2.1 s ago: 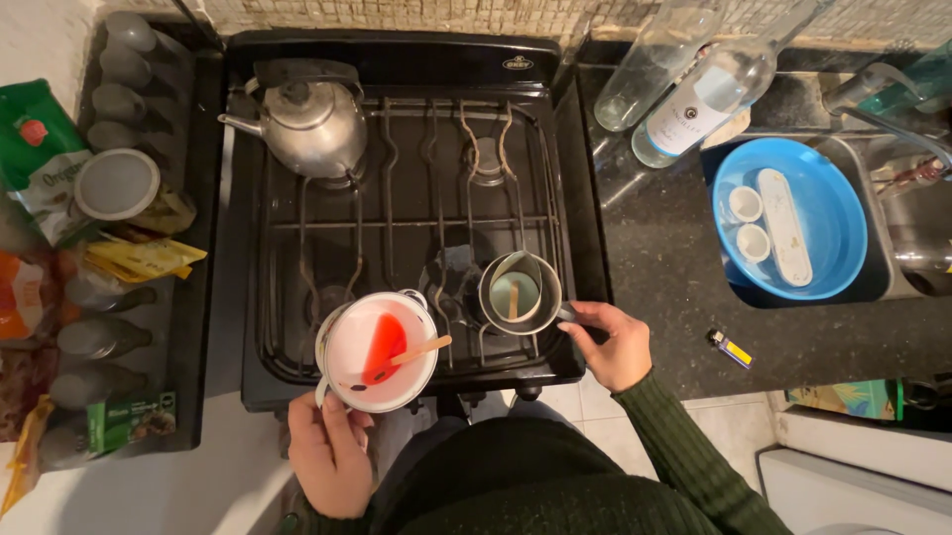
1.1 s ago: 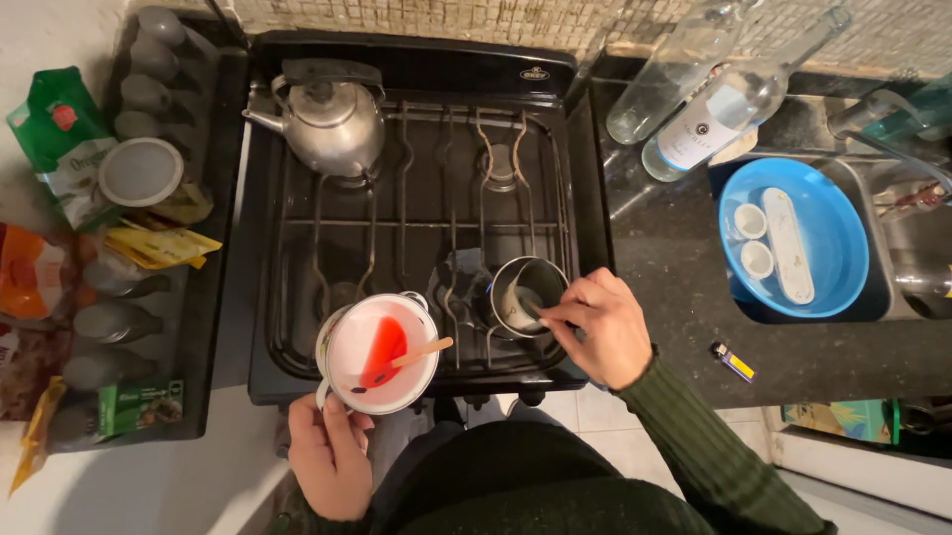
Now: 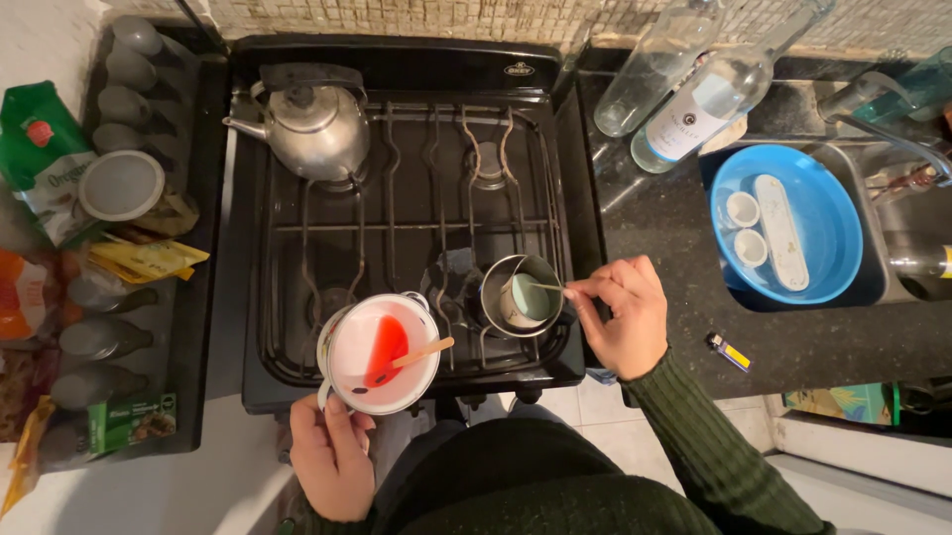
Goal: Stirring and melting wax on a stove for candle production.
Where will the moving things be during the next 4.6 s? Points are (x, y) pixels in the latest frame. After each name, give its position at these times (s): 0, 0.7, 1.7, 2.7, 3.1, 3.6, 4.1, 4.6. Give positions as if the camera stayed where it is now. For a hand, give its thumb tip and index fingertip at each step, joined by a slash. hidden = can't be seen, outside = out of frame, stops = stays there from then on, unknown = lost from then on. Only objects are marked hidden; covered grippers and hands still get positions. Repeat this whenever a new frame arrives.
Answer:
wooden stick with green wax: (547, 287) (538, 300) (532, 304) (522, 300) (516, 301) (516, 301) (530, 313) (529, 309)
right hand: (571, 291)/(573, 290) (559, 308)/(556, 302) (579, 310)/(576, 302) (559, 291)/(562, 289) (546, 296)/(552, 297) (554, 306)/(555, 300) stops

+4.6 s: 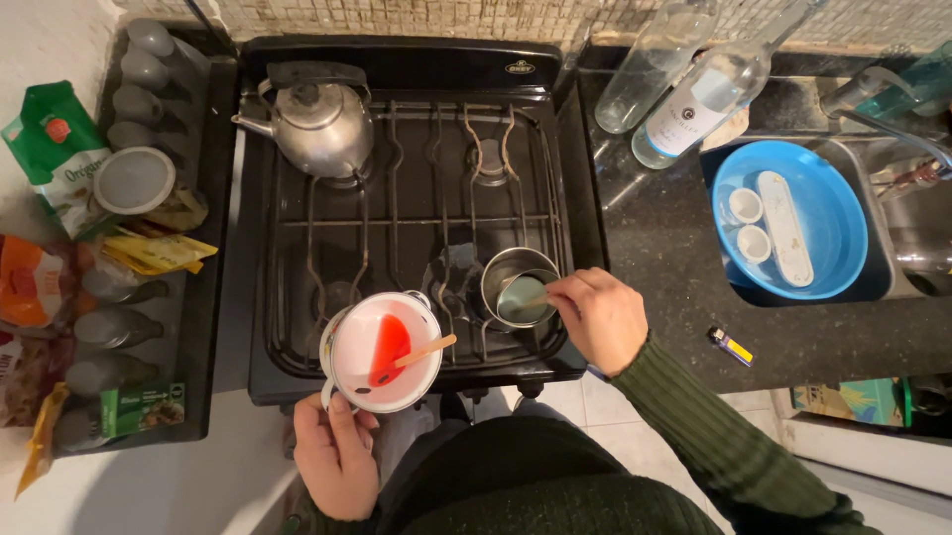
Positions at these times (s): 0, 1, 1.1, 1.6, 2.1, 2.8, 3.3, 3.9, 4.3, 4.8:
wooden stick with green wax: (534, 302) (538, 280) (538, 277) (537, 276) (531, 269) (530, 268) (531, 267) (531, 268) (529, 271) (529, 283)
small cup of green wax: (524, 297) (525, 281) (524, 280) (525, 279) (521, 277) stops
right hand: (557, 298)/(554, 291) (566, 273)/(565, 268) (566, 269)/(567, 263) (563, 266)/(562, 264) (554, 258)/(554, 255) (554, 253)/(555, 250) (555, 254)/(554, 248) (559, 253)/(559, 249) (556, 254)/(556, 251) (560, 273)/(561, 268)

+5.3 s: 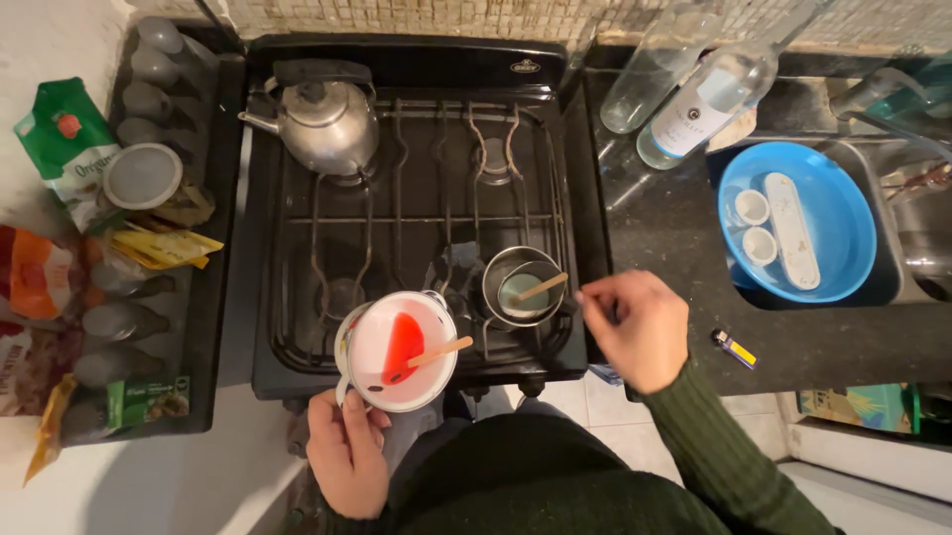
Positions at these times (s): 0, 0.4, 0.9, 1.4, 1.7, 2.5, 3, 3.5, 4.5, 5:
white enamel mug: (397, 351) (431, 347) (472, 359) (517, 379) (521, 384) (527, 384) (527, 385) (528, 385) (528, 387) (534, 389)
wooden stick with red wax: (436, 354) (471, 359) (505, 381) (558, 395) (567, 402) (565, 421) (571, 404) (569, 401) (578, 398) (579, 397)
left hand: (354, 401)/(361, 398) (385, 391)/(389, 386) (424, 400)/(429, 397) (475, 427)/(479, 420) (482, 432)/(482, 423) (488, 431)/(486, 424) stops
right hand: (586, 304)/(588, 299) (507, 360)/(523, 351) (547, 372)/(558, 379) (597, 429)/(609, 433) (604, 415)/(617, 419) (602, 433)/(622, 438) (605, 424)/(618, 427) (605, 422)/(620, 427) (597, 413)/(616, 373) (610, 400)/(611, 332)

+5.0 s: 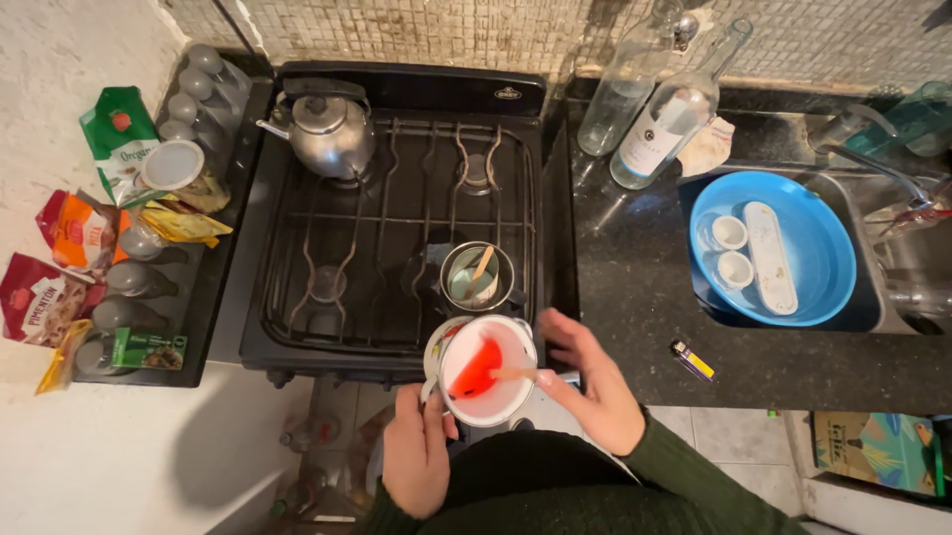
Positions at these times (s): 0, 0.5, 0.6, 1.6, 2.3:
white enamel mug: (482, 369) (478, 366) (473, 364) (365, 326) (374, 307)
wooden stick with red wax: (515, 373) (497, 380) (507, 355) (400, 328) (407, 312)
left hand: (434, 400)/(440, 397) (437, 403)/(438, 398) (435, 401)/(436, 397) (327, 366)/(330, 364) (334, 342)/(339, 340)
right hand: (542, 378)/(550, 318) (534, 383)/(539, 380) (535, 377)/(531, 369) (497, 245)/(501, 239) (510, 268)/(511, 265)

